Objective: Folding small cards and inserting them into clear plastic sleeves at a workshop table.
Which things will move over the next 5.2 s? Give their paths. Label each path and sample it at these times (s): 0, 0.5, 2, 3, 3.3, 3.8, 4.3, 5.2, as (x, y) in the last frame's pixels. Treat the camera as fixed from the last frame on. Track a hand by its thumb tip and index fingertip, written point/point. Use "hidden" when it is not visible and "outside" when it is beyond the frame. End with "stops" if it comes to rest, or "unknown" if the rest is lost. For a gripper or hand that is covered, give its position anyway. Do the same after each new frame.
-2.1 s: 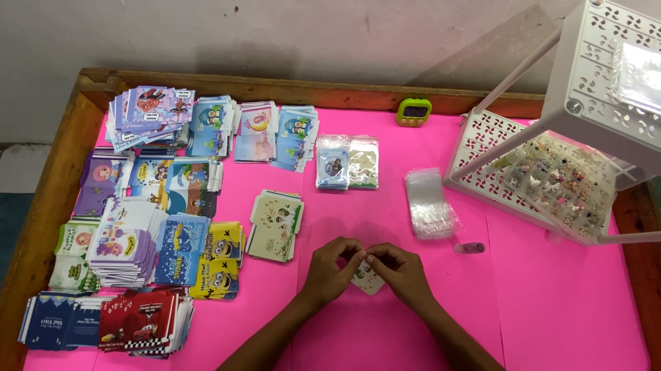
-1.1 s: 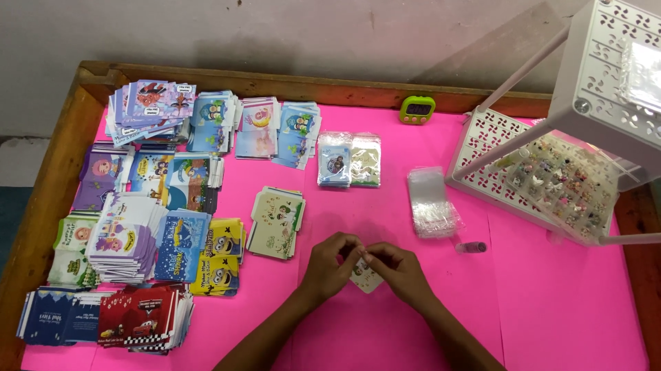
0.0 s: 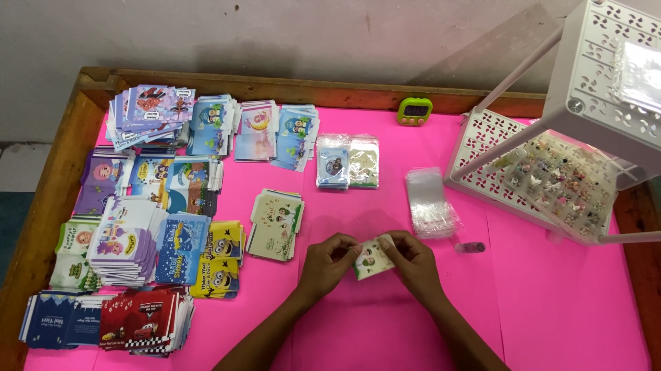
folded cream illustrated card: (373, 258) (372, 235) (368, 273) (367, 240) (367, 239) (361, 233) (369, 264) (365, 282)
left hand: (359, 247)/(359, 245) (371, 258)/(362, 238) (362, 253)/(356, 256) (361, 252)/(355, 244) (360, 252)/(355, 236) (356, 246)/(348, 242) (363, 263)/(359, 260) (359, 256)/(353, 259)
right hand: (381, 245)/(378, 238) (373, 252)/(376, 238) (369, 260)/(368, 260) (366, 257)/(371, 238) (369, 255)/(376, 236) (395, 239)/(400, 225) (379, 252)/(372, 247) (364, 262)/(357, 263)

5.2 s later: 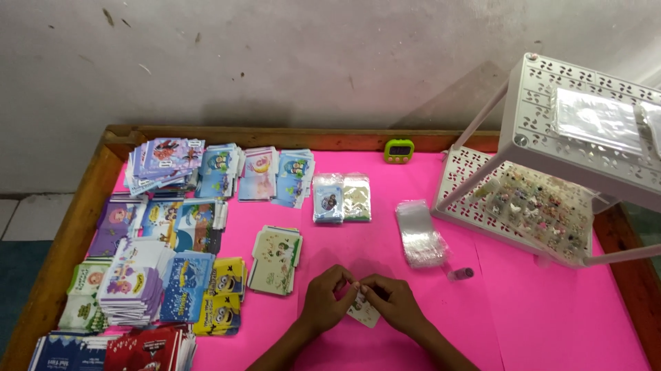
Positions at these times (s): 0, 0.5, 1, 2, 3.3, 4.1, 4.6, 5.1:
folded cream illustrated card: (364, 309) (364, 308) (363, 310) (359, 293) (357, 281) (366, 280) (392, 264) (376, 272)
left hand: (356, 284)/(351, 287) (358, 283)/(355, 285) (359, 286)/(357, 285) (344, 271)/(344, 277) (355, 271)/(356, 252) (331, 255)/(338, 242) (347, 258)/(347, 245) (349, 259)/(351, 249)
right hand: (361, 289)/(355, 290) (362, 287)/(357, 292) (364, 293)/(361, 295) (377, 286)/(378, 292) (352, 298)/(353, 271) (365, 285)/(372, 259) (395, 264)/(400, 255) (379, 273)/(382, 262)

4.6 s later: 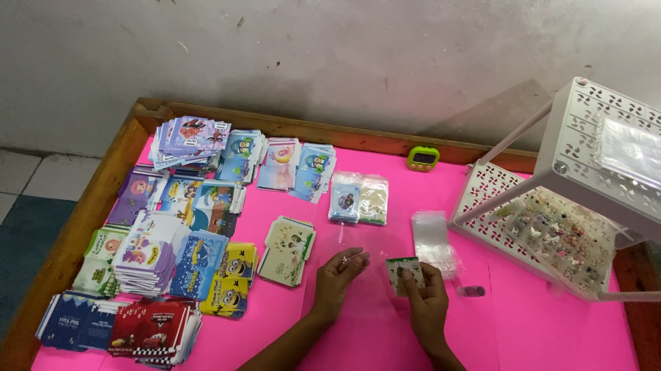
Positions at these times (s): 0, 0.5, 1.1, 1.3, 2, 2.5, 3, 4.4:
folded cream illustrated card: (404, 274) (386, 280) (382, 280) (383, 280) (378, 265) (379, 262) stops
clear plastic sleeve: (357, 247) (360, 250) (362, 256) (368, 255) (390, 275) (389, 271) (386, 271) (378, 252)
left hand: (360, 262)/(361, 249) (362, 263)/(365, 253) (365, 265)/(368, 254) (370, 270)/(372, 258) (376, 274)/(372, 258) (366, 266)/(369, 268) (369, 268)/(367, 266) (366, 270)/(370, 261)
right hand: (407, 275)/(413, 266) (389, 281)/(393, 270) (382, 283)/(384, 271) (383, 281)/(385, 269) (385, 283)/(388, 267) (387, 284)/(391, 269) (387, 287)/(395, 272) (389, 275)/(385, 271)

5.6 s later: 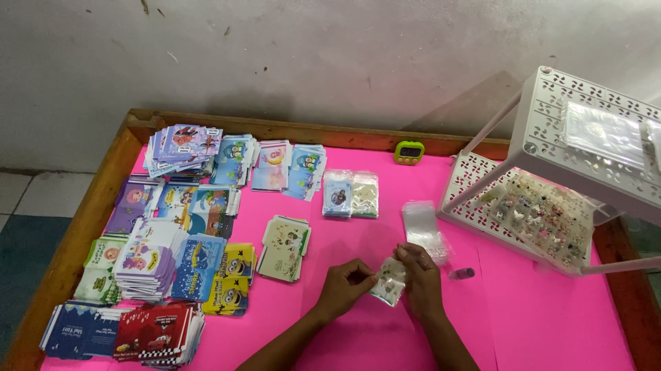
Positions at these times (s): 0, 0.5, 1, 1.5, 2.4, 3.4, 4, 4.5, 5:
folded cream illustrated card: (390, 281) (378, 232) (363, 198) stops
clear plastic sleeve: (391, 278) (378, 229) (363, 195) stops
unfolded cream card with white back: (284, 248) (284, 248) (284, 248) (284, 248) (280, 247) (360, 290) (353, 257) stops
small purple tube: (462, 273) (462, 273) (462, 273) (462, 273) (462, 273) (462, 273) (398, 272) (389, 281) (378, 290)
left hand: (376, 279)/(373, 280) (357, 252)/(354, 248) (353, 252)/(357, 259) (330, 239)/(321, 235) (298, 244)/(297, 250) (364, 272)/(359, 254) (355, 275)/(368, 256) stops
right hand: (400, 254)/(401, 248) (383, 248)/(381, 247) (366, 209)/(377, 206) (358, 238)/(364, 235) (354, 253)/(356, 249) (471, 276)/(502, 274) (390, 272)/(392, 259) (378, 280)/(385, 275) (368, 290)/(370, 284)

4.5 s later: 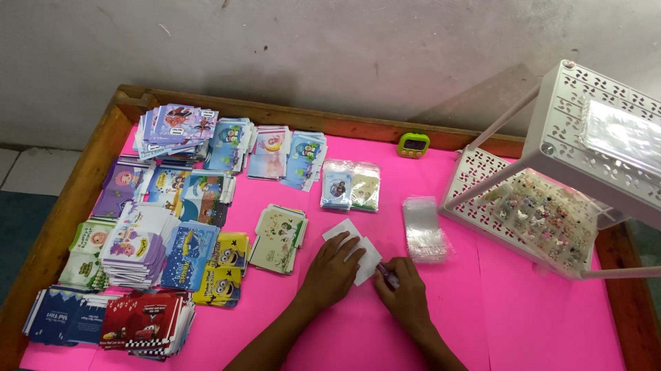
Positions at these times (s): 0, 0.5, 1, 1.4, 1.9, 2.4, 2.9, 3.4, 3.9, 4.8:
small purple tube: (388, 275) (377, 284) (383, 271) (374, 248) (375, 249) (374, 286) (376, 282) (376, 254) (373, 247) (374, 284)
right hand: (378, 275)/(384, 270) (366, 284)/(369, 279) (374, 268)/(378, 266) (366, 248)/(370, 244) (366, 248)/(372, 247) (366, 284)/(371, 281) (369, 282)/(372, 278) (369, 254)/(374, 252) (365, 245)/(370, 243) (366, 284)/(372, 282)

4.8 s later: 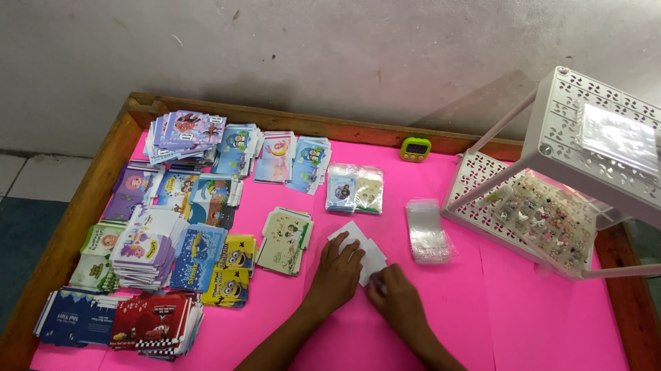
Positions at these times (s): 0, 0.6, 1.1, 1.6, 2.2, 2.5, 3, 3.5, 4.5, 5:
small purple tube: (379, 284) (380, 254) (375, 248) (378, 280) (374, 289) (383, 260) (378, 250) (386, 277) (380, 250) (376, 247)
right hand: (371, 284)/(377, 283) (374, 254)/(381, 253) (368, 246)/(374, 244) (372, 280)/(379, 279) (366, 290)/(371, 286) (375, 260)/(382, 260) (369, 250)/(375, 248) (378, 276)/(385, 275) (372, 250)/(378, 247) (369, 247)/(374, 243)

